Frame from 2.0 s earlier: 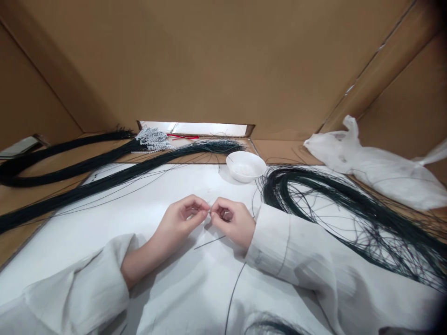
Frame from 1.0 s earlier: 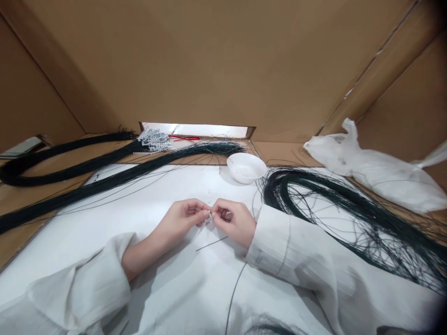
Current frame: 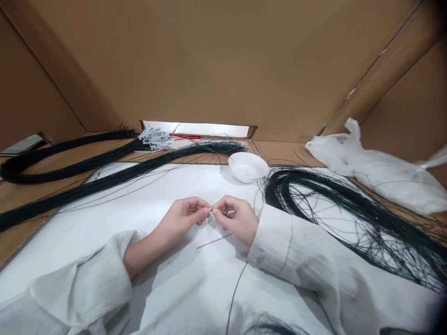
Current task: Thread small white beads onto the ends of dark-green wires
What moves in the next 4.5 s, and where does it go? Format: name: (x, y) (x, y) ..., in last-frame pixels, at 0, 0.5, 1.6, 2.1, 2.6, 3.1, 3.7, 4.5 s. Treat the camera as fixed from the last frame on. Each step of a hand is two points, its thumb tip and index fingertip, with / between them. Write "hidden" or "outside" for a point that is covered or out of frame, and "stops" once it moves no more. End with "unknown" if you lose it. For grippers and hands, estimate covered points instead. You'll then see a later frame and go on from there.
small white bead: (211, 209) (211, 209) (209, 212) (211, 200) (211, 205) (210, 216) stops
left hand: (212, 210)/(213, 212) (212, 211)/(213, 212) (207, 210)/(208, 215) (206, 202)/(210, 199) (207, 201)/(209, 205) (210, 217)/(211, 215) stops
right hand: (214, 211)/(215, 214) (214, 211)/(214, 216) (212, 215)/(210, 213) (218, 207)/(216, 205) (215, 209)/(216, 210) (211, 220)/(213, 222) (211, 220)/(214, 221) (214, 220)/(216, 222)

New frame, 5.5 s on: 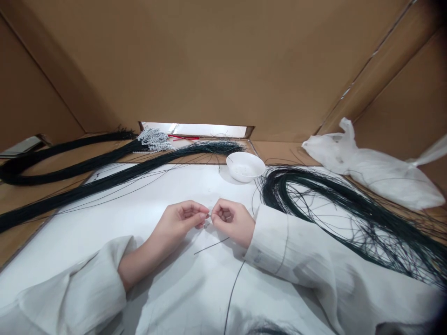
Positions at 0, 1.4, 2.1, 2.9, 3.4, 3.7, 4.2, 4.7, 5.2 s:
right hand: (213, 218)/(215, 221) (213, 217)/(214, 221) (212, 219)/(213, 221) (211, 216)/(212, 221) (209, 216)/(208, 220) (211, 216)/(206, 216) (210, 216)/(207, 216) (208, 217)/(208, 212) (210, 219)/(208, 218)

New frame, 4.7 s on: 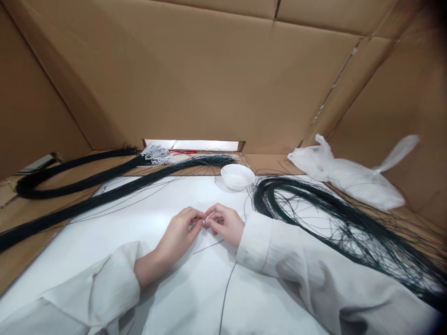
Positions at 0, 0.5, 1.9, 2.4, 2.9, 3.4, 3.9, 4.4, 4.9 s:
left hand: (201, 222)/(207, 222) (199, 220)/(205, 216) (204, 215)/(204, 215) (208, 216)/(210, 216) stops

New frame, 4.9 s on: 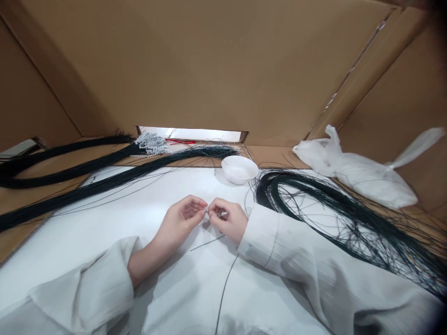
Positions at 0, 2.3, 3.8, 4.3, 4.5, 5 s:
right hand: (210, 213)/(209, 217) (215, 202)/(217, 205) (220, 192)/(223, 195) stops

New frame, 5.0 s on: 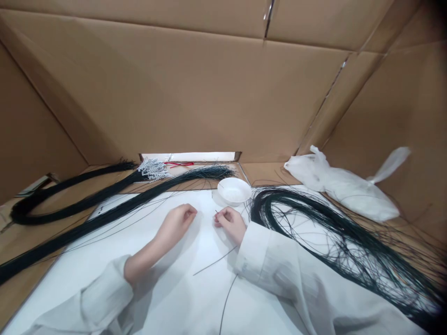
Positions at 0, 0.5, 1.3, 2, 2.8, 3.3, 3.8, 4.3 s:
left hand: (195, 213)/(198, 214) (202, 215)/(207, 216) (195, 217)/(198, 217) (207, 233)/(207, 233) stops
right hand: (216, 214)/(219, 217) (216, 215)/(220, 217) (215, 221)/(218, 221) (207, 236)/(210, 237) (209, 241)/(210, 241) stops

